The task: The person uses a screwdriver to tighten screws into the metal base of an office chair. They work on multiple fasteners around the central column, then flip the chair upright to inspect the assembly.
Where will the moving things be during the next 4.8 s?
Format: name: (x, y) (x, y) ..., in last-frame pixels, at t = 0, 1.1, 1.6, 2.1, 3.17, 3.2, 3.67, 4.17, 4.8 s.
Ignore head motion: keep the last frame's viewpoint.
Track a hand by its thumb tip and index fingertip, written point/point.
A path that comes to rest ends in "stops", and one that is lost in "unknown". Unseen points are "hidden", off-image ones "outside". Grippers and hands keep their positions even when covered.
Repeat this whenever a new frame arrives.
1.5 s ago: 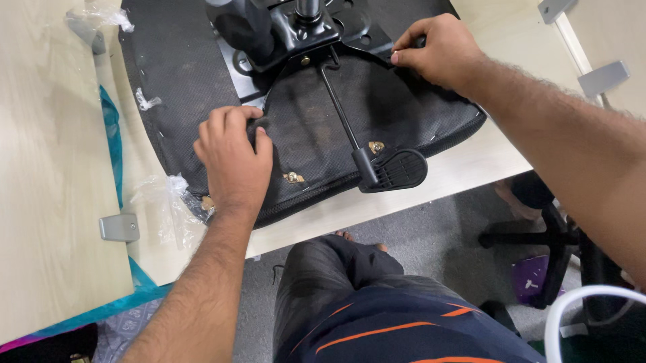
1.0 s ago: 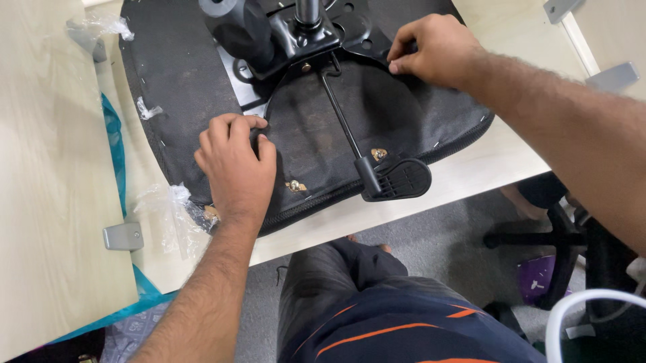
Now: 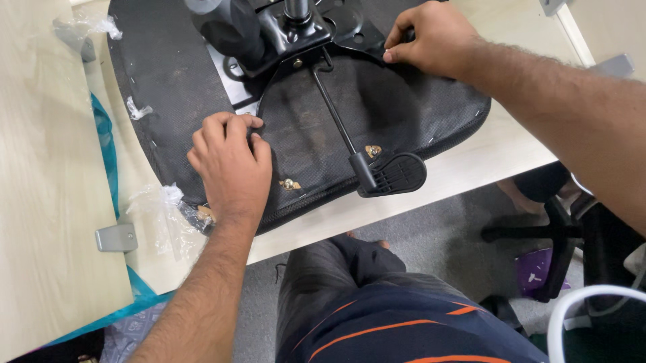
black-handled screwdriver: (409, 35) (405, 11) (459, 20) (415, 42) (449, 109) (449, 108) (419, 5) (407, 8) (402, 11)
left hand: (256, 137)/(255, 127) (260, 137)/(259, 128) (260, 137)/(259, 129) (260, 138)/(258, 129) (388, 64)/(389, 55) (387, 64)/(388, 54) (389, 66)/(382, 64) (387, 64)/(384, 60) (394, 65)/(389, 68)
right hand: (388, 60)/(394, 45) (418, 33)/(431, 16) (419, 39)/(431, 24) (392, 60)/(401, 48) (398, 73)/(398, 60) (400, 73)/(399, 58) outside outside/(437, 2) outside

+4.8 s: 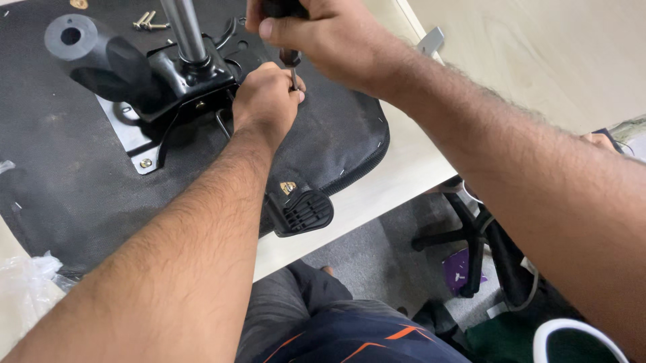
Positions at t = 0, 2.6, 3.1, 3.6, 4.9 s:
black-handled screwdriver: (289, 50) hidden hidden (361, 46) (342, 116)
single silver screw: (295, 89) (296, 93) hidden hidden (187, 170)
left hand: (303, 95)/(299, 97) (305, 99)/(296, 92) (306, 90)/(293, 92) (303, 90)/(291, 91) (49, 51)/(47, 51)

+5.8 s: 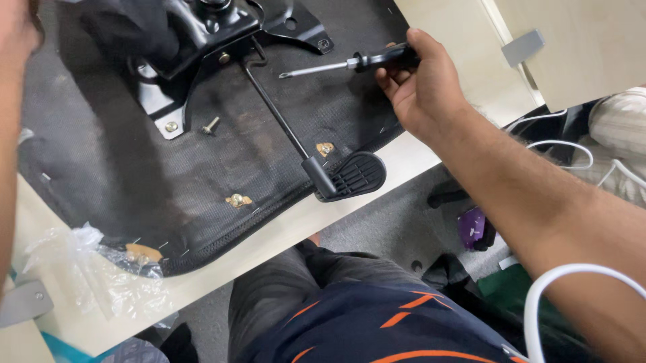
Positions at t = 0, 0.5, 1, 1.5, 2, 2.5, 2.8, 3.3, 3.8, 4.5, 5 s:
black office chair seat with metal mechanism: (210, 73) (210, 73) (210, 73) (210, 73) (210, 73) (210, 73) (210, 73) (200, 63) (169, 53) (165, 26) (215, 38)
black-handled screwdriver: (367, 61) (389, 38) (387, 52) (385, 47) (386, 45) (406, 69) (393, 61) (423, 81) (377, 88) (428, 155) (423, 55)
bunch of silver screws: hidden (97, 154) (178, 153) (174, 141) (143, 148) (83, 189) hidden hidden hidden hidden hidden
right hand: (414, 31)/(406, 39) (432, 29)/(418, 41) (429, 37)/(415, 44) (427, 33)/(412, 39) (428, 25)/(415, 32) outside/(399, 2) (356, 53)/(370, 15) (363, 48)/(386, 5) (346, 100)/(385, 58) (361, 116)/(381, 87) (371, 13)/(384, 31)

